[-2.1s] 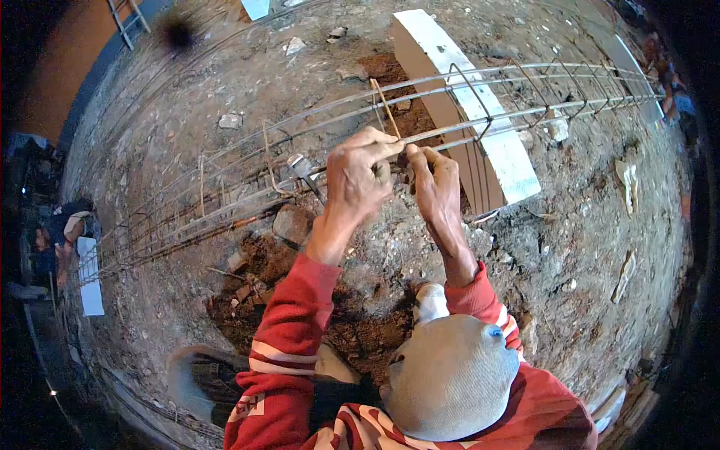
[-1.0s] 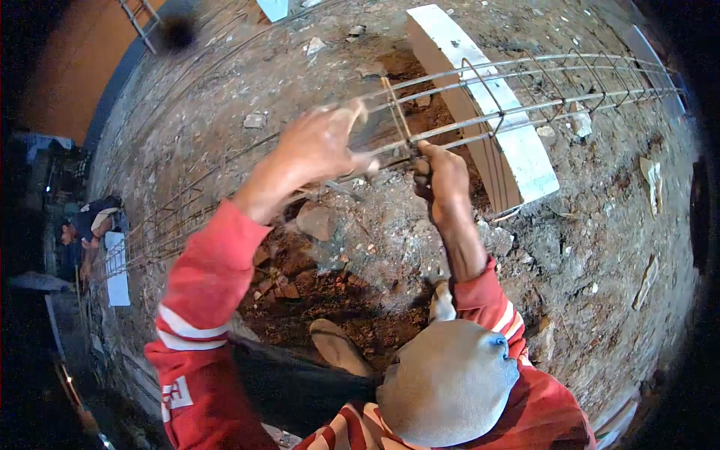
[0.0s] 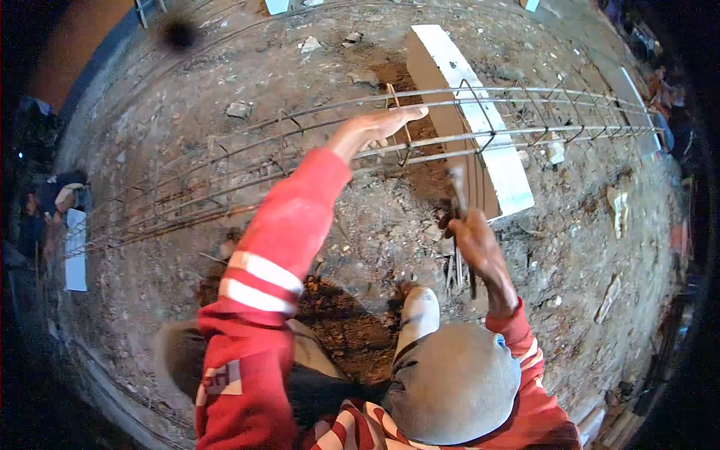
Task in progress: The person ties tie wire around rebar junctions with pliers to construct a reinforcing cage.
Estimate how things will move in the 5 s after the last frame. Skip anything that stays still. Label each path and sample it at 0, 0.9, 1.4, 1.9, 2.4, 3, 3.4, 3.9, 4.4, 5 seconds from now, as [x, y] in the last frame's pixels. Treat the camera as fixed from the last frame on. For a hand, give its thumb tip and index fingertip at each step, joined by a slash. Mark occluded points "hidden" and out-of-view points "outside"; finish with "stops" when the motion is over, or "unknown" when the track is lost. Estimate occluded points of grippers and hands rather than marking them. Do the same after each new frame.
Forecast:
metal tying pliers: [460, 209] [433, 189] [431, 215] [450, 203] [454, 208] [448, 194] [446, 190] [460, 195] [465, 243] [452, 145]
strand of tie wire: [407, 148] [407, 148] [407, 148] [407, 148] [407, 148] [415, 151] [415, 150] [425, 149] hidden hidden
left hand: [434, 111]/[415, 120] [411, 114]/[417, 123] [416, 113]/[406, 129] [416, 117]/[413, 123] [409, 114]/[410, 122] [449, 216]/[456, 208] [463, 215]/[466, 209] [470, 216]/[465, 211] [458, 238]/[447, 234] [253, 146]/[258, 99]
right hand: [459, 227]/[456, 220] [413, 199]/[421, 196] [445, 215]/[415, 210] [444, 233]/[430, 228] [445, 248]/[441, 232] [468, 245]/[471, 227] [444, 262]/[459, 250] [474, 241]/[484, 217] [449, 267]/[459, 270] [384, 159]/[387, 150]

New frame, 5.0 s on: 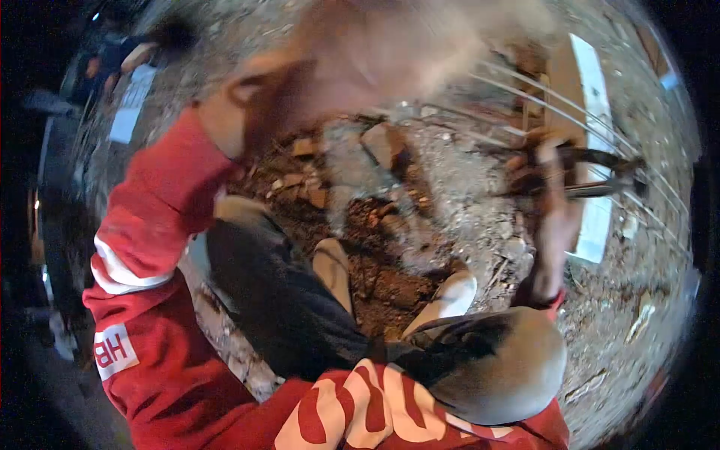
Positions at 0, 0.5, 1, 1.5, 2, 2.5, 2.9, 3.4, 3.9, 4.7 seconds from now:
metal tying pliers: [585, 171] [505, 134] [498, 130] [498, 136] stops
bundle of thin tie wires: hidden hidden [245, 225] [126, 147] [127, 126] [126, 112] [135, 126] [147, 214] hidden hidden
strand of tie wire: hidden hidden hidden hidden hidden hidden hidden hidden outside [437, 177]
left hand: [459, 62]/[496, 22] [295, 229]/[305, 215] [254, 218]/[258, 212] [139, 140]/[138, 134] [132, 126]/[137, 109] [131, 106]/[140, 116] [140, 124]/[145, 131] [161, 198]/[157, 203] unknown
right hand: [543, 149]/[544, 142] [498, 111]/[512, 93] [522, 117]/[526, 112] [625, 212]/[627, 180] [161, 88]/[181, 71] outside unknown

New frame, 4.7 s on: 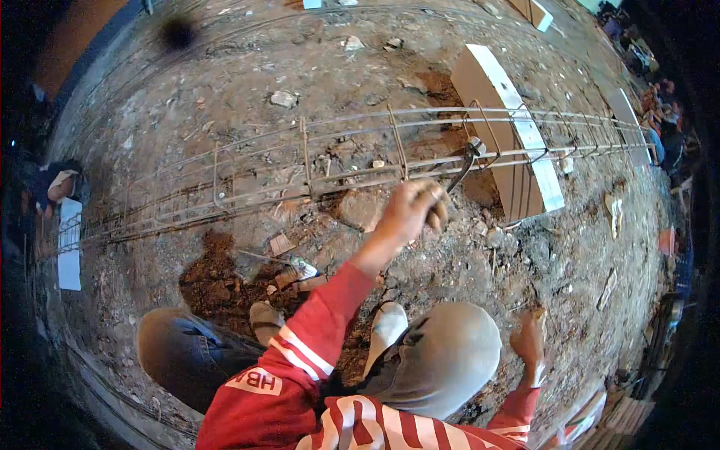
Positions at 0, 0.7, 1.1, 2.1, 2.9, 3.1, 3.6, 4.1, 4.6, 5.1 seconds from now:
strand of tie wire: [450, 219] [408, 152] [409, 185] [405, 172] [416, 177] [418, 156] [411, 154] [420, 167] [420, 194] [431, 183]
left hand: [439, 184]/[443, 197] [411, 146]/[402, 148] [414, 146]/[400, 158] [403, 150]/[400, 153] [404, 163]/[403, 160] [404, 166]/[401, 158] [411, 179]/[408, 165] [412, 170]/[409, 166] stops
right hand: [514, 328]/[515, 313] [471, 164]/[487, 159] [412, 213]/[407, 209] [407, 182]/[403, 181] [425, 186]/[425, 183] [428, 150]/[432, 145] [411, 148]/[405, 138] [424, 177]/[421, 154] [421, 218]/[426, 212] [430, 281]/[440, 271]

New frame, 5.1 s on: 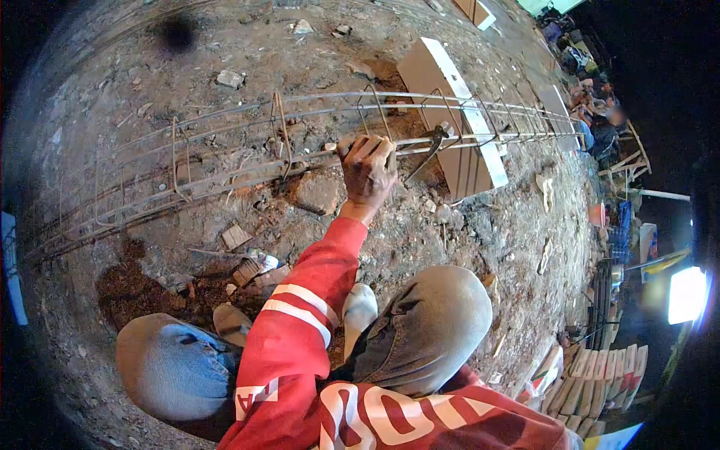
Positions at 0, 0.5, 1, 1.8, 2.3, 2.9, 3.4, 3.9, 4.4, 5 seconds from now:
metal tying pliers: [431, 147] [431, 147] [431, 147] [433, 152] [535, 162] [428, 157] [431, 187] [439, 179] [437, 157] [435, 134]
strand of tie wire: [396, 163] [393, 168] [401, 167] [395, 155] [372, 162] [389, 151] [391, 153] [401, 153] [403, 148] hidden
left hand: [390, 149]/[393, 149] [388, 153]/[393, 149] [398, 152]/[394, 147] [403, 149]/[401, 157] [375, 167]/[373, 162] [384, 153]/[385, 147] [382, 156]/[388, 146] [408, 148]/[420, 156] [412, 137]/[416, 141] [416, 127]/[425, 126]
right hand: [391, 258]/[398, 248] [392, 187]/[389, 178] [403, 180]/[396, 182] [432, 133]/[436, 132] [540, 126]/[524, 127] [437, 171]/[421, 144] [415, 195]/[422, 189] [444, 198]/[452, 180] [469, 162]/[459, 148] [483, 138]/[461, 118]

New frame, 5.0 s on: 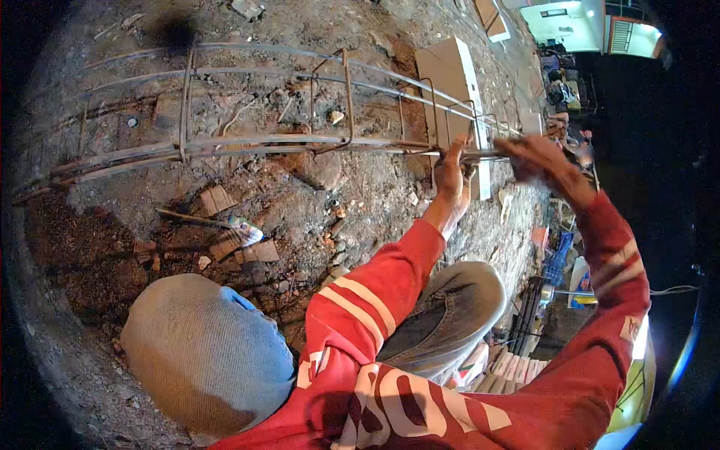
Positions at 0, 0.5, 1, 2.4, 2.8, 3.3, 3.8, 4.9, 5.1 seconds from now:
metal tying pliers: [481, 156] [488, 187] [488, 181] [470, 200] [457, 190] [411, 195] [371, 218] [440, 158] [440, 154]
strand of tie wire: hidden hidden hidden [439, 156] [429, 149] [427, 153] hidden [497, 84] [509, 115]
left hand: [460, 140]/[465, 140] [453, 132]/[468, 132] [453, 132]/[465, 131] [459, 146]/[466, 159] [455, 144]/[459, 157] [445, 184]/[431, 174] [475, 177]/[471, 173] [504, 93]/[481, 79] [516, 126]/[511, 115]
right hand: [512, 171]/[500, 147] [520, 211]/[512, 177] [516, 198]/[514, 166] [475, 234]/[486, 241] [471, 234]/[478, 226] [439, 228]/[418, 235] [399, 242]/[387, 225] [479, 143]/[485, 133] [546, 131]/[519, 109]

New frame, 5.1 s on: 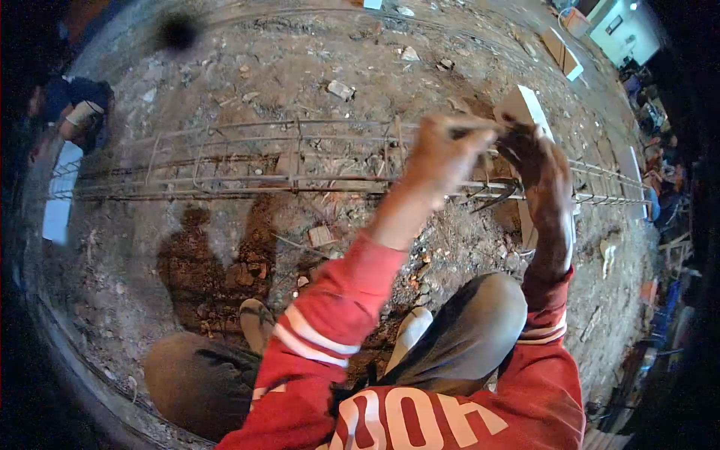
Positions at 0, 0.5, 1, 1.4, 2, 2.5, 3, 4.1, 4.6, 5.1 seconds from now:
strand of tie wire: [498, 129] [541, 174] [493, 220] [414, 204] [389, 190] [392, 186] [390, 185] [397, 170] [401, 181] [404, 201]
left hand: [492, 134]/[495, 128] [527, 183]/[528, 193] [482, 209]/[489, 221] [407, 176]/[392, 172] [399, 172]/[380, 175] [399, 177]/[381, 177] [395, 177]/[386, 173] [387, 179]/[384, 173] [393, 182]/[389, 176] [393, 190]/[392, 180]
right hand: [542, 131]/[521, 123] [586, 148]/[563, 140] [493, 227]/[481, 233] [429, 239]/[425, 232] [386, 210]/[379, 202] [394, 199]/[386, 193] [392, 192]/[385, 189] [410, 157]/[412, 151] [404, 195]/[414, 187] [433, 286]/[442, 278]

